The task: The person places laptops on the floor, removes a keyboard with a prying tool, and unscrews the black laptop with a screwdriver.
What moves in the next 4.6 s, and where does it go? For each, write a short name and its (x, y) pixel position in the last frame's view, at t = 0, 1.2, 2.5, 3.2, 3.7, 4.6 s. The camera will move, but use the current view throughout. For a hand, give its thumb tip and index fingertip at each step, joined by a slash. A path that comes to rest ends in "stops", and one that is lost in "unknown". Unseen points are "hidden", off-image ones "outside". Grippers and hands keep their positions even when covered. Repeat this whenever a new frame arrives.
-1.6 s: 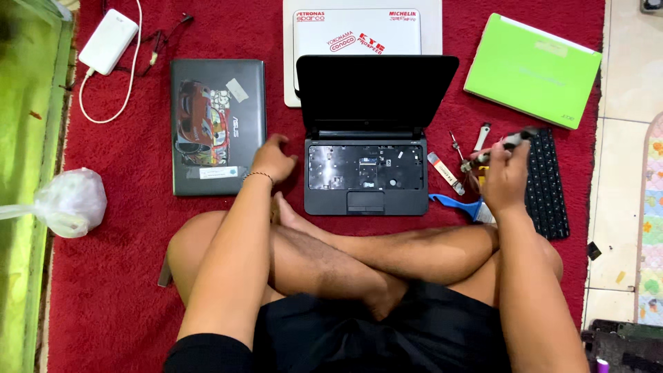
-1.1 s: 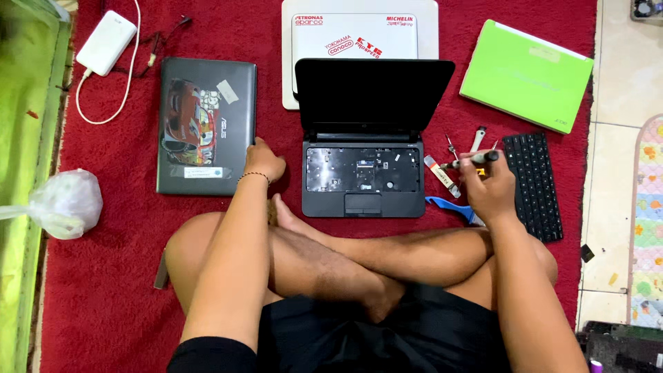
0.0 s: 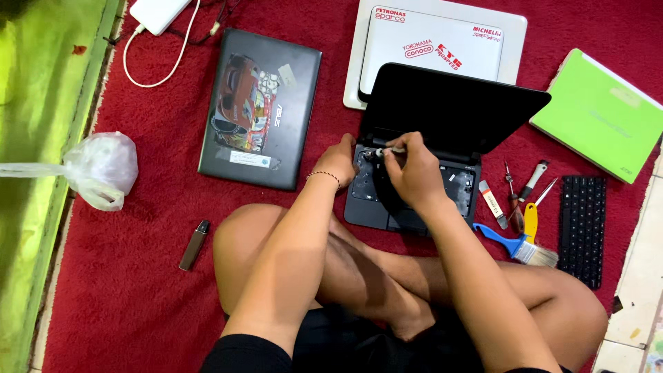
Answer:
black and silver screwdriver: (386, 151) (360, 155) (365, 150) (377, 149) (403, 150) (384, 154)
left hand: (357, 168)/(353, 146) (355, 164)/(355, 149) (352, 161)/(361, 155) (357, 162)/(364, 155) (337, 158)/(335, 160) (355, 162)/(358, 154)
right hand: (388, 152)/(400, 148) (367, 153)/(365, 136) (374, 156)/(372, 134) (383, 151)/(385, 142) (405, 153)/(409, 145) (392, 154)/(390, 150)

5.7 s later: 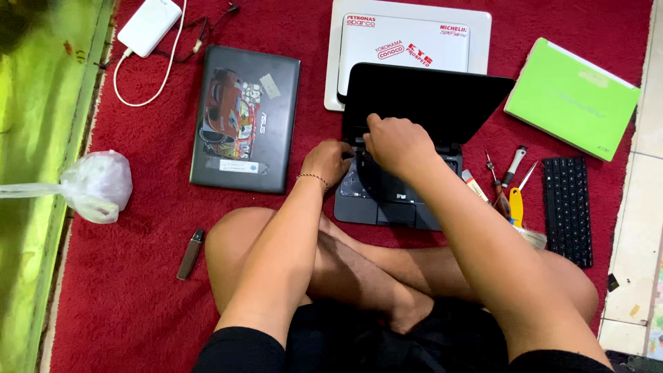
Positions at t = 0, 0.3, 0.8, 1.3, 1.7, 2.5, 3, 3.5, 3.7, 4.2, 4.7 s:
black and silver screwdriver: (366, 146) (365, 147) (365, 147) (367, 144) (388, 138) (434, 155) (418, 157) (413, 160) (417, 156) stops
left hand: (347, 162)/(352, 155) (347, 162)/(352, 155) (349, 161)/(353, 155) (353, 161)/(356, 153) (345, 150)/(341, 151) (329, 156)/(325, 157) (329, 156)/(321, 154) (354, 169)/(351, 151) (357, 180)/(359, 153) stops
right hand: (368, 142)/(375, 127) (372, 141)/(371, 123) (370, 143)/(368, 125) (373, 141)/(373, 129) (390, 138)/(397, 132) (438, 154)/(447, 150) (421, 156)/(427, 149) (416, 159)/(424, 151) (423, 155)/(425, 150) (423, 154)/(423, 137) (423, 156)/(424, 139)

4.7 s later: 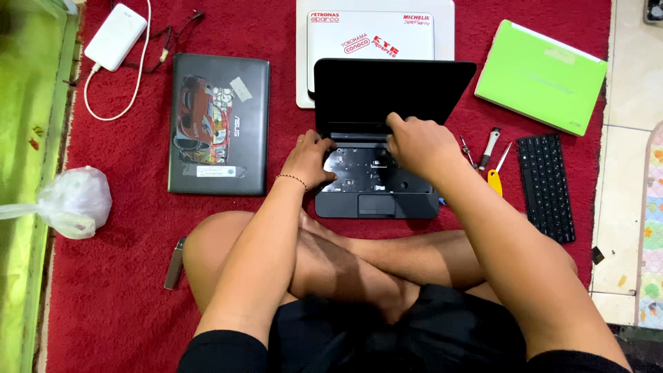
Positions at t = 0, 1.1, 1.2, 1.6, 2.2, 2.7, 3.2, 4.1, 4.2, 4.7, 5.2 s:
black and silver screwdriver: (391, 148) (399, 141) (400, 141) (382, 141) (425, 157) (420, 157) (399, 155) (409, 156) (410, 156) (411, 157) (420, 156)
left hand: (335, 179)/(335, 149) (340, 163)/(341, 150) (340, 163)/(343, 151) (344, 158)/(346, 154) (308, 154)/(304, 154) (306, 154)/(302, 153) (342, 171)/(341, 151) (383, 195)/(380, 175) (383, 194)/(381, 175) (384, 192)/(386, 173) (378, 176)/(378, 168)
right hand: (394, 146)/(395, 128) (405, 139)/(413, 133) (406, 140)/(412, 134) (390, 143)/(396, 136) (432, 158)/(440, 152) (423, 160)/(431, 154) (412, 163)/(409, 159) (417, 157)/(414, 139) (416, 159)/(410, 135) (415, 161)/(412, 136) (423, 157)/(426, 151)

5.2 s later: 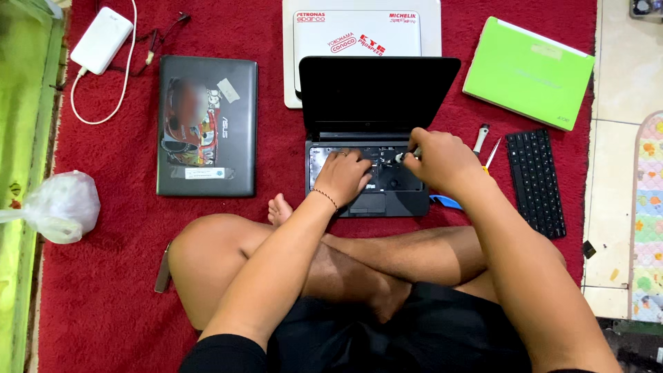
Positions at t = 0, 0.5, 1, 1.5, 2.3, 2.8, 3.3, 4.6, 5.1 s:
black and silver screwdriver: (407, 155) (423, 143) (446, 143) (433, 140) (431, 139) (432, 139) (431, 140) (420, 147) (448, 154)
left hand: (368, 176)/(368, 168) (337, 151)/(333, 153) (294, 156)/(284, 156) (330, 151)/(324, 145) (373, 201)/(380, 173) (373, 202)/(381, 173) (373, 201)/(380, 172) (375, 164)/(376, 153) (305, 143)/(301, 144)
right hand: (410, 157)/(414, 150) (427, 148)/(434, 140) (448, 145)/(454, 141) (435, 143)/(441, 138) (434, 140)/(432, 119) (437, 142)/(436, 117) (436, 137)/(438, 118) (435, 147)/(436, 140) (450, 156)/(458, 151)

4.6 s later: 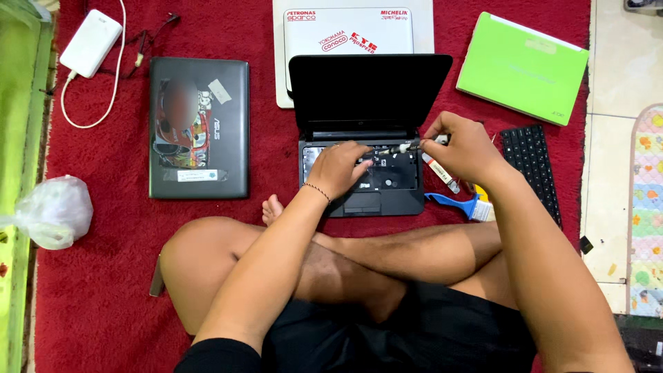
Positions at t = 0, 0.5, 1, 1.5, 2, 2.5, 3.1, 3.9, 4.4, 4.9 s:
black and silver screwdriver: (412, 145) (441, 152) (438, 151) (422, 158) (422, 156) (420, 157) (423, 156) (425, 156) (434, 151) (424, 149)
left hand: (368, 163)/(369, 152) (298, 143)/(294, 145) (283, 156)/(277, 157) (339, 165)/(335, 149) (355, 206)/(358, 164) (355, 206)/(360, 165) (355, 205)/(361, 165) (355, 206)/(361, 166) (363, 173)/(363, 152) (339, 150)/(338, 149)
right hand: (427, 146)/(428, 138) (443, 154)/(451, 149) (437, 158)/(442, 152) (429, 158)/(444, 157) (428, 152)/(439, 153) (429, 155)/(426, 140) (431, 155)/(425, 133) (432, 161)/(429, 137) (438, 158)/(442, 146) (425, 157)/(432, 148)

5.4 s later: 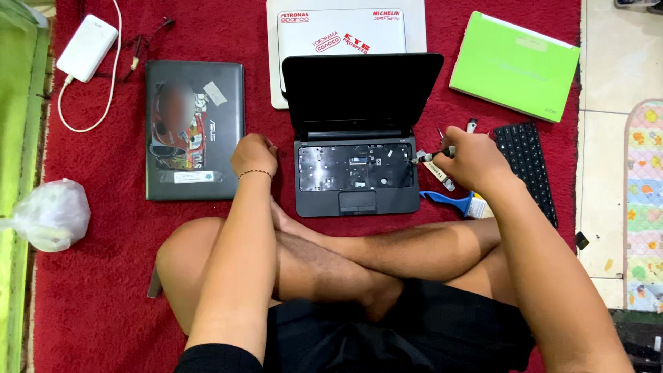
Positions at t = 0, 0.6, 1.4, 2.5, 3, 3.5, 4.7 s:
black and silver screwdriver: (436, 154) (419, 158) (419, 156) (419, 156) (425, 156) (403, 148) (372, 168)
left hand: (275, 150)/(273, 149) (288, 148)/(283, 140) (294, 163)/(294, 149) (297, 164)/(294, 148) (296, 158)/(295, 148) (354, 167)/(358, 155) (271, 153)/(267, 154)
right hand: (438, 160)/(445, 153) (423, 156)/(441, 158) (427, 153)/(430, 138) (430, 154)/(429, 133) (433, 163)/(435, 145) (419, 152)/(420, 140) (373, 170)/(374, 162)

